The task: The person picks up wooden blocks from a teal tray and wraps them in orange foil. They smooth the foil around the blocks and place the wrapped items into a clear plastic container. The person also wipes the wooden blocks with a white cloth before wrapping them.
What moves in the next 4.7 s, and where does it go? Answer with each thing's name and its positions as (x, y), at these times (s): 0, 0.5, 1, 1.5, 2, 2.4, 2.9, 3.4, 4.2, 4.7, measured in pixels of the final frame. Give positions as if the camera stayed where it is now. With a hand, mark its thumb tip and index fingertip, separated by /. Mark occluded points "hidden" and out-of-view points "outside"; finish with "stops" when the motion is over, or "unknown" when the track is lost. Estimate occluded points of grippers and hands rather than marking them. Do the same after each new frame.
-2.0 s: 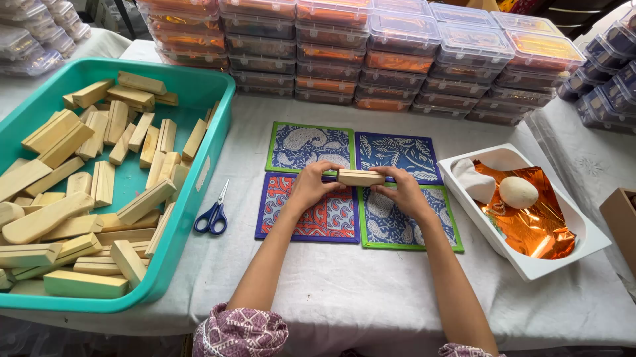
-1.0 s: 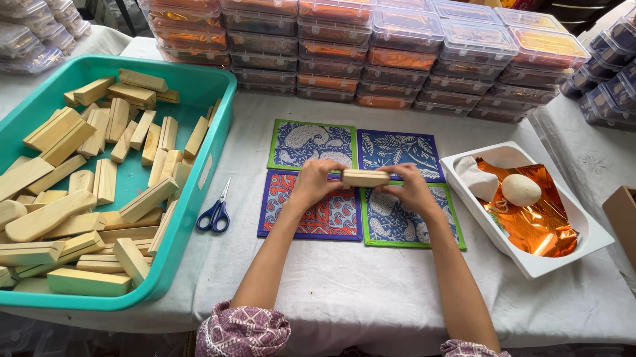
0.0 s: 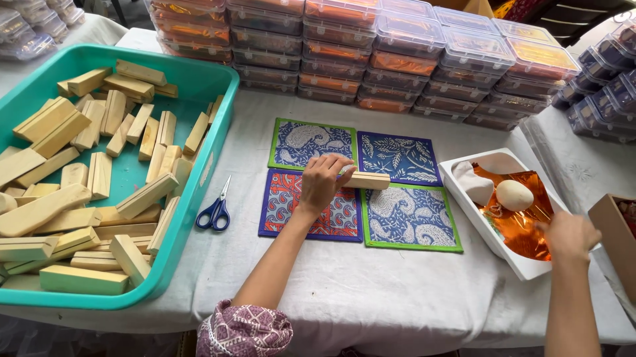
right hand: (531, 222)/(547, 227) (550, 232)/(552, 225) (563, 221)/(572, 211) (561, 212)/(570, 202) (509, 226)/(531, 214) (519, 233)/(542, 233) (523, 229)/(539, 216) (537, 231)/(550, 212) (525, 217)/(541, 205) (534, 205)/(539, 190)

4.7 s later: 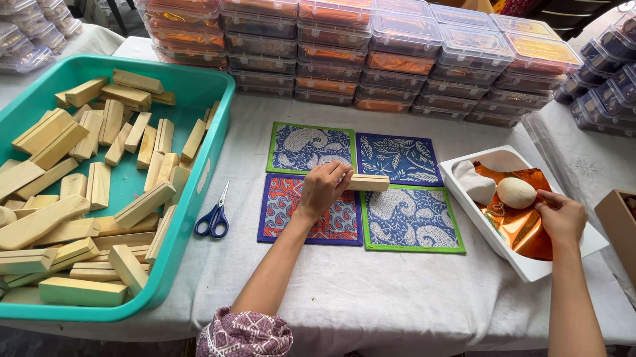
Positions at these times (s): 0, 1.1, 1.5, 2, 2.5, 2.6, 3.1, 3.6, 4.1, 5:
orange and silver foil sheet: (521, 215) (526, 203) (523, 207) (522, 208) (521, 207) (521, 205) (545, 182) (519, 131) (380, 162) (403, 152)
left hand: (353, 171)/(347, 172) (353, 172)/(347, 172) (353, 172)/(347, 172) (353, 173)/(347, 173) (353, 171)/(348, 172) (353, 172)/(348, 172) (352, 172)/(348, 172) (353, 165)/(350, 166) (363, 169)/(355, 148) (367, 193)/(359, 163)
right hand: (536, 204)/(540, 189) (560, 197)/(569, 194) (555, 200)/(563, 195) (555, 203)/(568, 190) (538, 205)/(549, 199) (542, 202)/(550, 200) (577, 198)/(581, 200) (478, 133)/(480, 136) (388, 164)/(365, 152) (400, 179)/(403, 171)

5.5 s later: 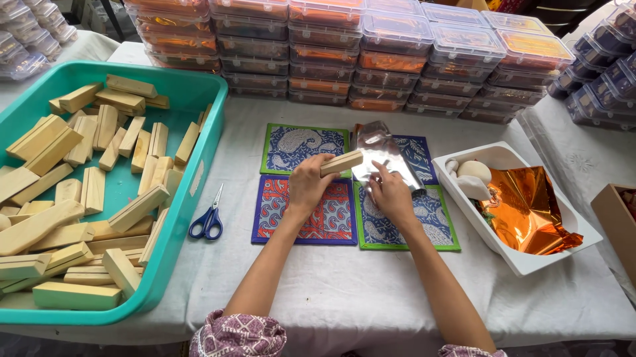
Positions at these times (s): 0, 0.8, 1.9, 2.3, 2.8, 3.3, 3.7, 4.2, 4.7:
pale wooden block stack: (342, 163) (367, 177) (379, 173) (369, 184) stops
orange and silver foil sheet: (383, 156) (375, 159) (364, 159) (363, 157) stops
left hand: (339, 174)/(332, 157) (364, 188)/(349, 154) (345, 195)/(344, 171) (344, 198)/(340, 172) (347, 194)/(351, 174) (349, 194)/(349, 174) (360, 210)/(354, 199) (355, 203)/(345, 197) (358, 197)/(349, 193)
right hand: (372, 181)/(374, 162) (373, 188)/(379, 162) (381, 183)/(386, 167) (371, 193)/(374, 175) (376, 199)/(374, 178) (376, 198)/(375, 179) (376, 198)/(375, 179) (377, 195)/(377, 177) (370, 206)/(374, 172)

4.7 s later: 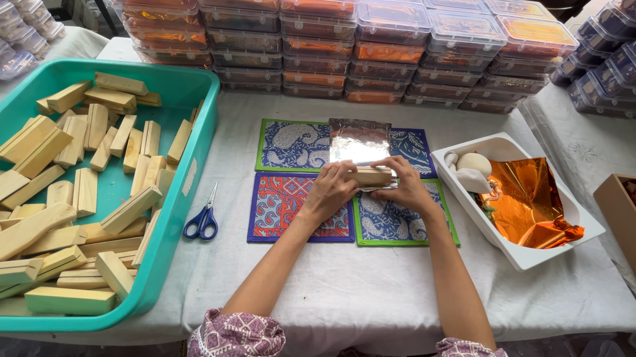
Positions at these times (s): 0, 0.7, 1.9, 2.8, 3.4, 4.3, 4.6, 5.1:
orange and silver foil sheet: (360, 150) (361, 150) (362, 149) (364, 161) (366, 167) (367, 165) (365, 165) (363, 169)
left hand: (358, 191)/(349, 187) (357, 183)/(353, 166) (354, 187)/(360, 166) (358, 185)/(358, 174) (363, 198)/(365, 173) (365, 191)/(364, 173) (364, 192)/(362, 173) (360, 186)/(352, 178)
right hand: (371, 200)/(374, 166) (373, 194)/(373, 165) (375, 190)/(372, 163) (378, 188)/(374, 176) (378, 182)/(376, 181) (371, 192)/(370, 178) (372, 189)/(370, 177) (373, 183)/(371, 176)

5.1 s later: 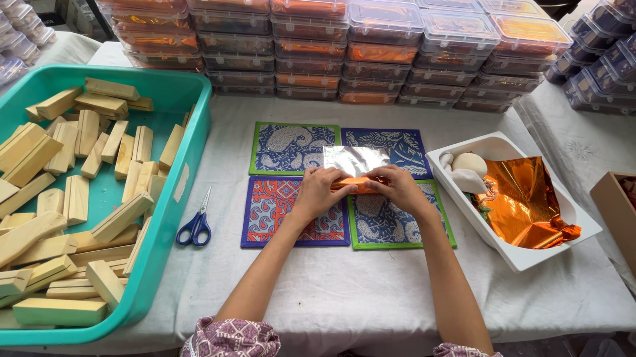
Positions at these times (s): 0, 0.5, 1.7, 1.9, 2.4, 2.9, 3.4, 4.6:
left hand: (354, 189)/(346, 180) (354, 192)/(354, 177) (354, 196)/(346, 172) (355, 193)/(345, 180) (351, 193)/(345, 173) (351, 189)/(340, 178) (348, 183)/(339, 171) (350, 190)/(344, 167)
right hand: (367, 186)/(365, 178) (367, 181)/(367, 176) (366, 206)/(365, 176) (365, 201)/(366, 178) (364, 195)/(369, 175) (368, 187)/(378, 175) (367, 185)/(373, 172) (365, 187)/(369, 167)

